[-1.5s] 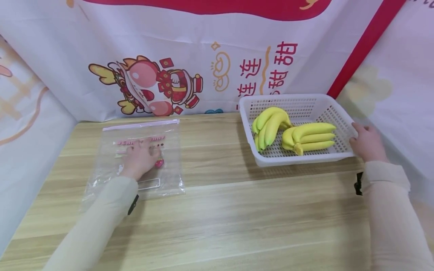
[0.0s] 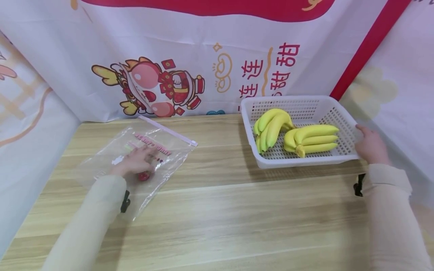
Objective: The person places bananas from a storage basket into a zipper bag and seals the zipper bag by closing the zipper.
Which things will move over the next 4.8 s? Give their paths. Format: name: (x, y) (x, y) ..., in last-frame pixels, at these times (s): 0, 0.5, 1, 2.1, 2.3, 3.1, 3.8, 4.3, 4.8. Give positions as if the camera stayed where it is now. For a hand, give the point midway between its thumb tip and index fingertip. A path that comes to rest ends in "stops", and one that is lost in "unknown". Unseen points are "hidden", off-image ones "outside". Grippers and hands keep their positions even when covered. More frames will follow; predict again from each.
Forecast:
clear zipper bag: (134, 160) (133, 160) (134, 158) (137, 159) (137, 159) (139, 156) (142, 152) stops
left hand: (153, 158) (152, 155) (152, 156) (164, 150) (164, 152) (166, 153) (170, 153) (178, 150) (188, 157)

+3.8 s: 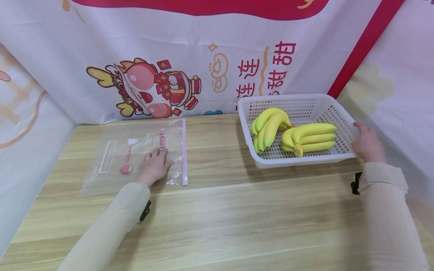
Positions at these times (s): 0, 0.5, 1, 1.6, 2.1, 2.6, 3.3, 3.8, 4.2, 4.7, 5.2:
left hand: (167, 154) (175, 151) (185, 158) (184, 155) (180, 162) (180, 160) (178, 157) (178, 154) (178, 154) (175, 156) (169, 155)

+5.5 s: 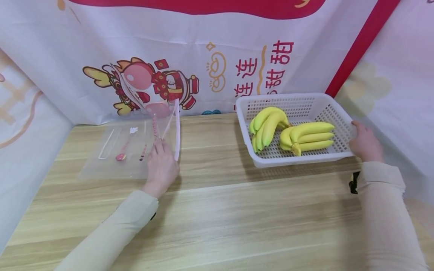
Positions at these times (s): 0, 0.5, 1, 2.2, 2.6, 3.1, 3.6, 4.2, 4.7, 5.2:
left hand: (164, 150) (163, 150) (162, 146) (159, 141) stops
right hand: (352, 130) (352, 130) (352, 131) (352, 130) (348, 130) (338, 127) (309, 129) (304, 133) stops

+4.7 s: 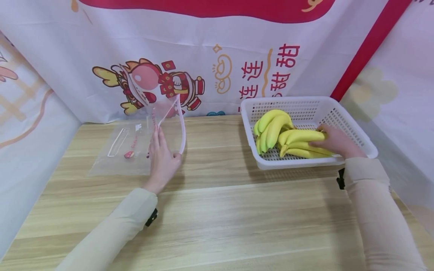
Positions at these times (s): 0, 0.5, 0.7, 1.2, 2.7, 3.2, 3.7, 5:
yellow banana bunch: (306, 144) (305, 144) (306, 143) (316, 130) (275, 105) (263, 101) (245, 104) (214, 114)
left hand: (166, 140) (165, 141) (165, 141) (168, 140) (171, 137) (172, 137) stops
right hand: (308, 139) (307, 138) (307, 136) (322, 123) (288, 101) (276, 98) (257, 103) (226, 112)

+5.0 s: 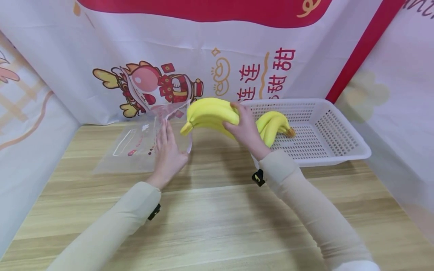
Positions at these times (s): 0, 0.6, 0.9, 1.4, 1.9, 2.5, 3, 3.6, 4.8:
yellow banana bunch: (213, 115) (206, 119) (203, 121) (202, 126) (201, 124) (198, 123) (198, 125) (195, 123) (182, 137)
left hand: (174, 137) (175, 137) (178, 134) (180, 133) (181, 131) (182, 130) stops
right hand: (224, 113) (217, 116) (214, 117) (212, 122) (213, 120) (210, 125) (209, 122) (205, 119) (200, 125)

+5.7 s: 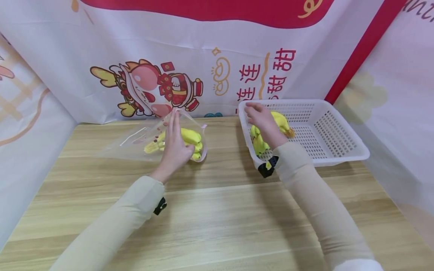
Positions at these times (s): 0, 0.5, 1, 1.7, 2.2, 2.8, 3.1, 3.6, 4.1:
right hand: (242, 106) (275, 107) (287, 117) (275, 122) (267, 129) (269, 131) (269, 130) (272, 130) (274, 132)

